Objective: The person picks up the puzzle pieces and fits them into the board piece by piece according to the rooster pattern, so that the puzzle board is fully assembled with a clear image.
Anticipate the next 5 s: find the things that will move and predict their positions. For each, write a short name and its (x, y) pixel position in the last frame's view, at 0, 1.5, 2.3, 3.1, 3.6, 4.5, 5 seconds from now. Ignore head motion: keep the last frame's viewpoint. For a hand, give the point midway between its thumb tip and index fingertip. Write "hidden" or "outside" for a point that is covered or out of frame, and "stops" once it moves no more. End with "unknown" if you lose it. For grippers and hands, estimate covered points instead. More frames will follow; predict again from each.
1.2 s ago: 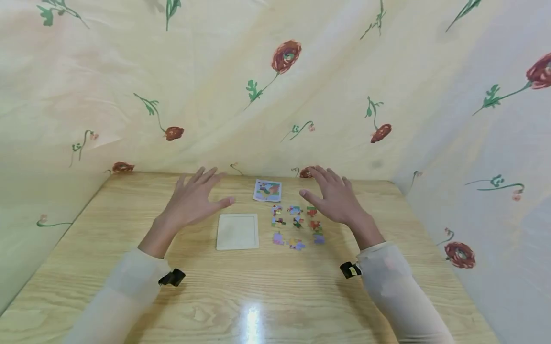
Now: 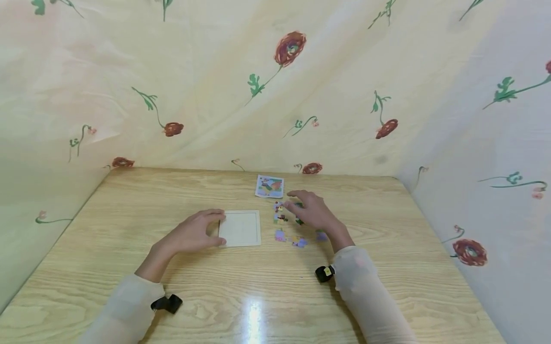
white square puzzle board: (239, 228) (243, 226) (243, 224) (251, 223) stops
puzzle corner piece with rooster head: (279, 205) (280, 206) (280, 203) (262, 205) (250, 207) (239, 213) (240, 213)
right hand: (295, 199) (290, 207) (291, 205) (275, 206) (262, 208) (252, 214) (252, 214)

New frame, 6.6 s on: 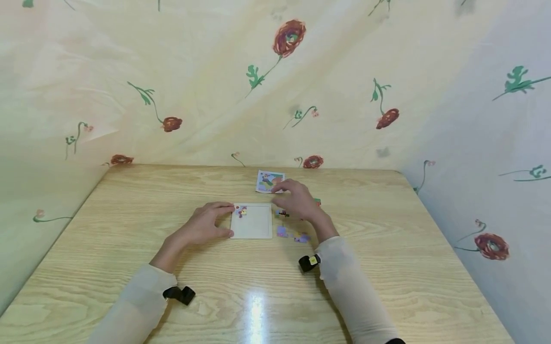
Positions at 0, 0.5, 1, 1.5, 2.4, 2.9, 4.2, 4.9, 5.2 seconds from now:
blue sky puzzle piece: (298, 202) (298, 202) (299, 200) (299, 199) (295, 194) (276, 196) (253, 206) stops
right hand: (281, 197) (311, 195) (312, 199) (311, 200) (307, 195) (288, 197) (265, 206) stops

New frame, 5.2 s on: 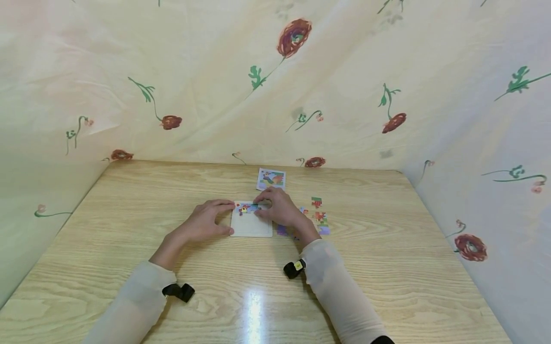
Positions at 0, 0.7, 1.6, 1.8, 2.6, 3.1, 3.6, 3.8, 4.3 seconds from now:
green and red corner puzzle piece: (316, 202) (316, 202) hidden hidden (317, 203) (317, 204) (316, 204) (311, 203) (288, 204)
right hand: (263, 209) (262, 209) (292, 201) (310, 199) (331, 201) (329, 204) (328, 204) (322, 203) (300, 204)

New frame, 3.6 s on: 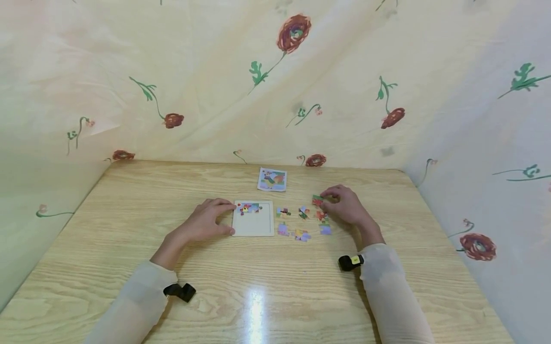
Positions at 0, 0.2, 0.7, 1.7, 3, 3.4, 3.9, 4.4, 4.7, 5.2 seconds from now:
green and red corner puzzle piece: (318, 201) (312, 199) (290, 200) (264, 207) stops
right hand: (329, 200) (324, 199) (302, 201) (276, 207) (275, 206) (274, 207) (280, 207) (293, 209) stops

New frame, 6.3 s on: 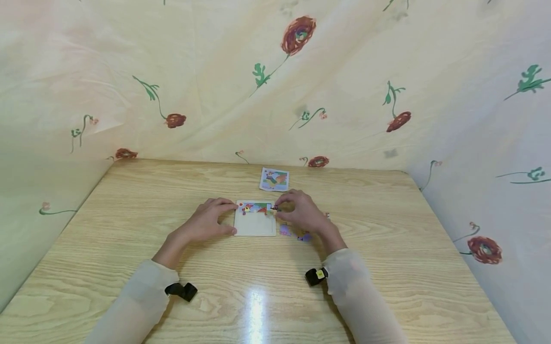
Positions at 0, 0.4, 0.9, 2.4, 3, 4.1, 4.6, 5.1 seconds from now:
puzzle edge piece with rooster chest: (272, 208) (260, 213) (248, 215) stops
right hand: (284, 212) (272, 214) (259, 216) (254, 219) (252, 219) (251, 218) (253, 215) (280, 205)

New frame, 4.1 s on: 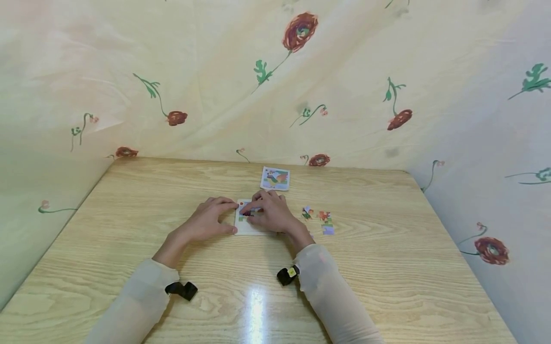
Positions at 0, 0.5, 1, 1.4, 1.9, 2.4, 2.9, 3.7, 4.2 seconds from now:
puzzle piece with green rooster wing: (307, 212) (307, 212) (307, 212) (307, 212) (308, 213) (308, 213) (303, 212) (279, 210) (265, 213)
right hand: (253, 216) (254, 213) (281, 203) (309, 211) (322, 213) (319, 217) (316, 214) (292, 214) (278, 216)

